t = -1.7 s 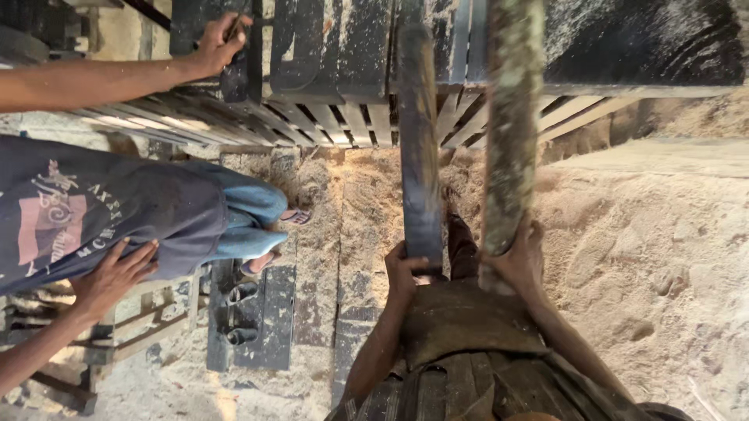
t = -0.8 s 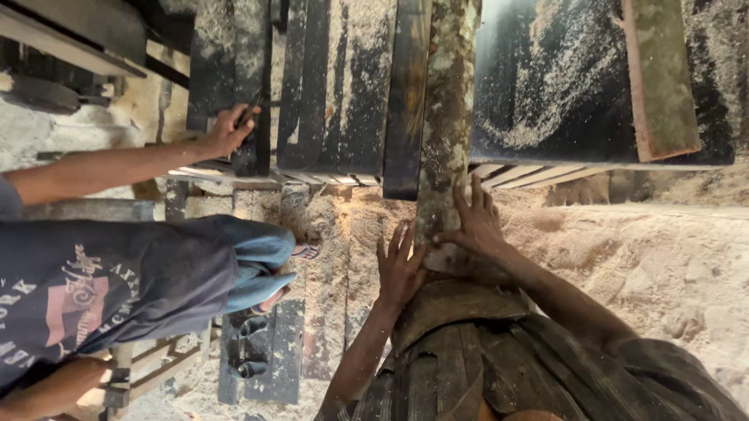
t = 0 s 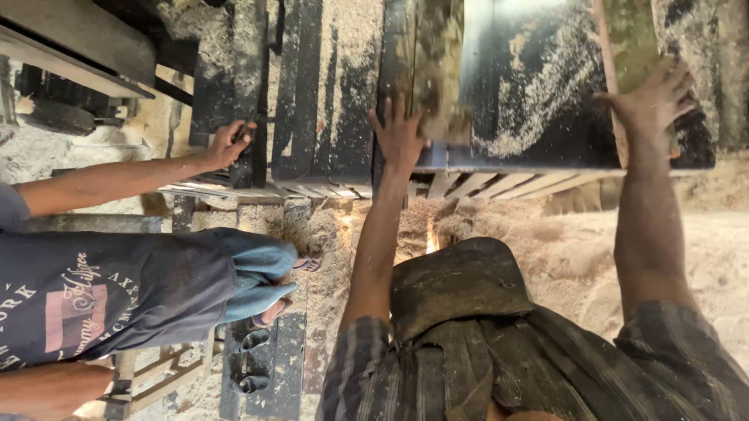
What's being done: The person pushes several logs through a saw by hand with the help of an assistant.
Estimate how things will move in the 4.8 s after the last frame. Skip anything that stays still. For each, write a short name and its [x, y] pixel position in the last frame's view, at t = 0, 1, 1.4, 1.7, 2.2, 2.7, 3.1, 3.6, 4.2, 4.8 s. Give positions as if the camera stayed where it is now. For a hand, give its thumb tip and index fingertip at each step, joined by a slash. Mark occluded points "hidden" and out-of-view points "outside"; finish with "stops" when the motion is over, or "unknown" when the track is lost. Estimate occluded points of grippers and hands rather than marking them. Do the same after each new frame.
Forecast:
dark wooden guide block: [398, 70] [401, 106] [401, 106] [401, 106] [388, 91] [378, 100] [383, 97] [398, 116] stops
mossy green sawn log: [632, 64] [442, 205] [439, 165] [443, 120] [454, 38] [455, 29] [457, 26] outside hidden hidden
slim grey-green round log: hidden hidden hidden hidden outside outside [689, 105] [657, 86] [650, 116] [589, 154]
left hand: [428, 144]/[418, 107] [439, 348]/[417, 303] [422, 307]/[412, 276] [412, 251]/[415, 221] [335, 146]/[327, 121] [248, 130]/[251, 119] [248, 128]/[250, 117] [250, 129]/[254, 114] [570, 219]/[556, 184] [550, 259]/[526, 216]
right hand: [585, 102]/[663, 59] [440, 354]/[456, 280] [440, 311]/[446, 245] [442, 254]/[448, 189] [473, 145]/[519, 99] [748, 149]/outside [637, 137]/[695, 135] [574, 118]/[664, 90] [533, 209]/[605, 191] [557, 255]/[525, 235]

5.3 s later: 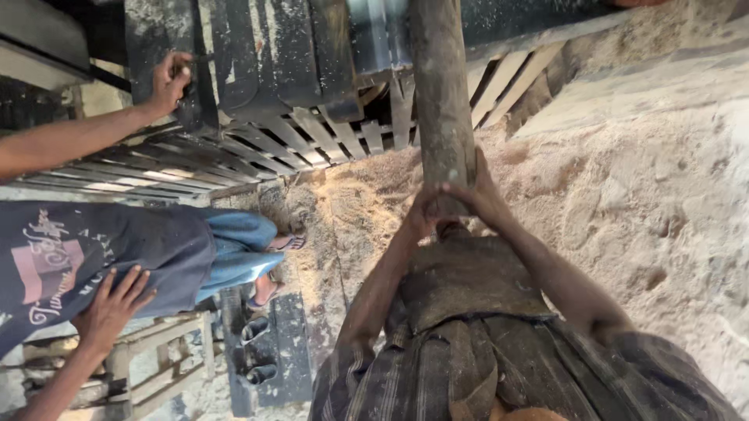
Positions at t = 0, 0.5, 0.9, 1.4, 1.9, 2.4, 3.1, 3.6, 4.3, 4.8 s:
slim grey-green round log: [442, 103] [429, 142] [410, 109] [398, 89] [394, 61] [390, 21] outside outside outside outside
left hand: [437, 187]/[451, 182] [451, 302]/[450, 258] [442, 271]/[437, 235] [427, 257]/[426, 218] [417, 232]/[414, 198] [414, 190]/[413, 166] [413, 139]/[406, 127] [412, 98]/[401, 90] [406, 13]/[396, 21] [389, 37]/[347, 12]
right hand: [440, 191]/[482, 146] [439, 287]/[475, 212] [424, 256]/[462, 186] [410, 239]/[451, 174] [402, 215]/[444, 151] [400, 176]/[440, 111] [397, 125]/[437, 59] [398, 82]/[434, 12] outside outside

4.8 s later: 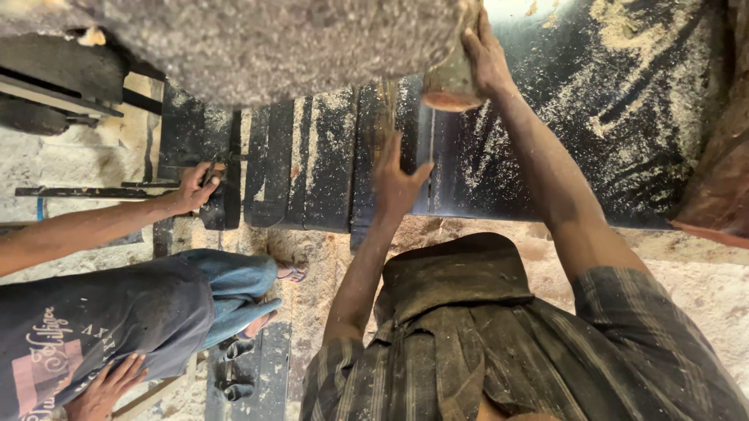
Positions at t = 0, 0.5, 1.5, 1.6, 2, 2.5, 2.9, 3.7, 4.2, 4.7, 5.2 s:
dark wooden guide block: [377, 126] [379, 99] [380, 122] stops
slim grey-green round log: [456, 68] [454, 24] [504, 172] [495, 200] [444, 283] [435, 259] [434, 232] [439, 194] [443, 160] [447, 115] [447, 87]
left hand: [431, 166]/[393, 131] [393, 164]/[381, 132] [441, 259]/[413, 212] [458, 302]/[437, 244] outside/[411, 359] outside/[404, 344] [407, 415]/[400, 331] [414, 350]/[409, 289] [424, 305]/[414, 252] [427, 239]/[417, 192] [428, 171]/[416, 132]
right hand: [469, 31]/[486, 6] outside/[480, 4] [481, 193]/[539, 144] [467, 235]/[521, 189] outside/[475, 349] [419, 399]/[467, 334] [413, 385]/[463, 322] [421, 320]/[471, 259] [426, 272]/[476, 212] [435, 206]/[481, 148] [454, 111]/[484, 81]

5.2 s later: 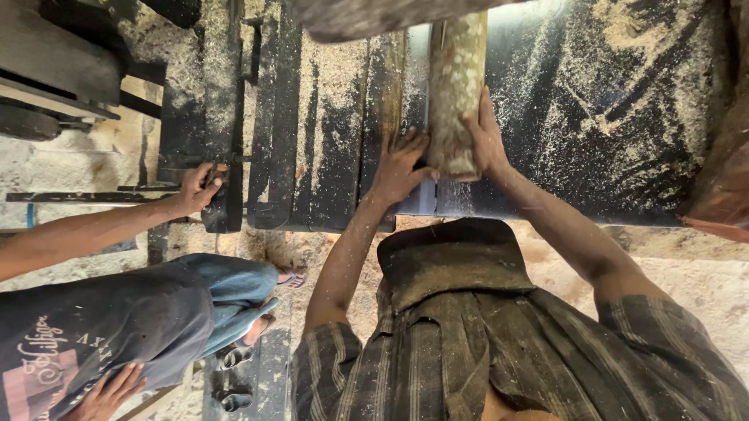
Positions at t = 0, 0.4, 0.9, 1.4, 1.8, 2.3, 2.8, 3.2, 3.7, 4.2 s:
dark wooden guide block: [383, 111] [387, 87] [384, 93] [378, 115] [398, 141] stops
slim grey-green round log: [456, 94] [462, 52] [458, 28] [458, 28] [530, 164] [445, 280] [429, 257] [429, 217] [426, 165] [439, 138]
left hand: [438, 175]/[424, 137] [439, 106]/[418, 79] [419, 149]/[400, 114] [419, 226]/[401, 216] [464, 298]/[450, 268] [440, 404]/[426, 358] [421, 396]/[411, 343] [425, 361]/[416, 310] [430, 290]/[405, 245] [447, 255]/[412, 205]
right hand: [463, 117]/[490, 87] [485, 39]/[495, 25] [490, 79]/[495, 64] [559, 81]/[596, 56] [507, 175]/[558, 124] [420, 374]/[471, 310] [408, 351]/[455, 292] [409, 313]/[456, 257] [411, 247]/[455, 193] [427, 181]/[456, 149]

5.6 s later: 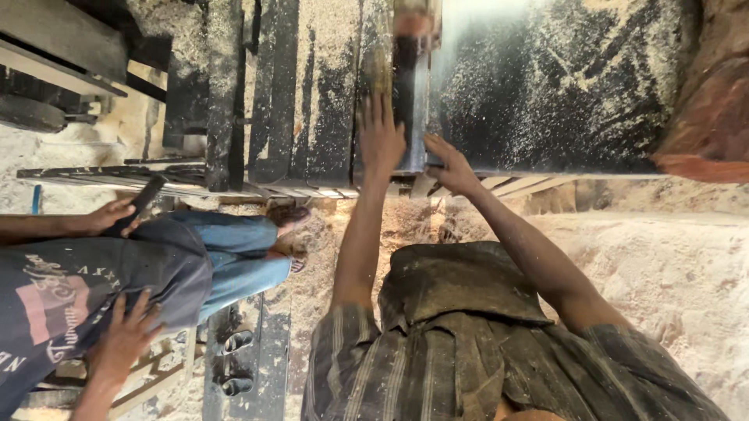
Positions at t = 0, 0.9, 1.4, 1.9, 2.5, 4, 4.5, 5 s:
dark wooden guide block: [374, 82] [419, 237] [336, 189] [319, 162] stops
thick reddish-brown log: [708, 105] [708, 105] [708, 105] [708, 105] [727, 135] outside [659, 178] [596, 213]
left hand: [333, 167]/[324, 148] [403, 342]/[381, 327] [332, 300]/[335, 301] [506, 258]/[503, 242] [667, 254]/[698, 220] [639, 271]/[611, 240] [470, 243]/[475, 232] [460, 234]/[484, 238]
right hand: [429, 170]/[426, 132] [420, 262]/[418, 250] [360, 289]/[360, 241] [705, 244]/[745, 233] [703, 221]/[736, 192] [673, 316]/[709, 292] [684, 312]/[657, 300] [622, 286]/[585, 268]

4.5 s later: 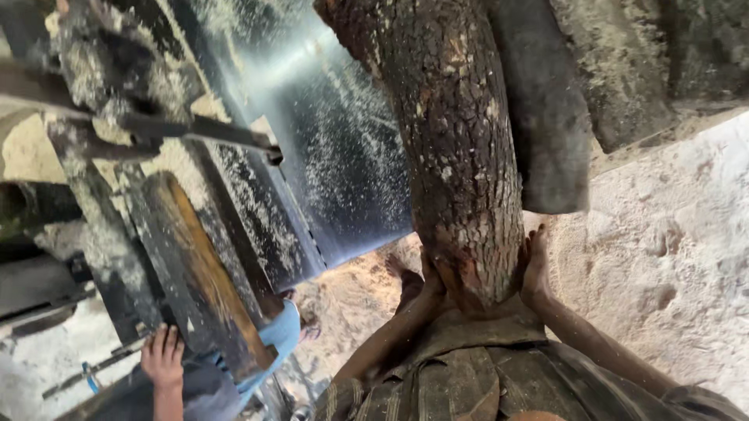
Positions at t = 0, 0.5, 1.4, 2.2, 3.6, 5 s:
thick reddish-brown log: [451, 140] [429, 187] [447, 306] [406, 271] [368, 235] [307, 177]
left hand: [360, 275]/[363, 260] [339, 279]/[364, 266] outside [399, 403]/[408, 388] [354, 372]/[363, 345] [286, 256]/[316, 254]
right hand: [539, 235]/[533, 225] [492, 236]/[470, 230] [524, 366]/[491, 366] [479, 336]/[457, 333] [439, 296]/[425, 296] [340, 214]/[336, 222]

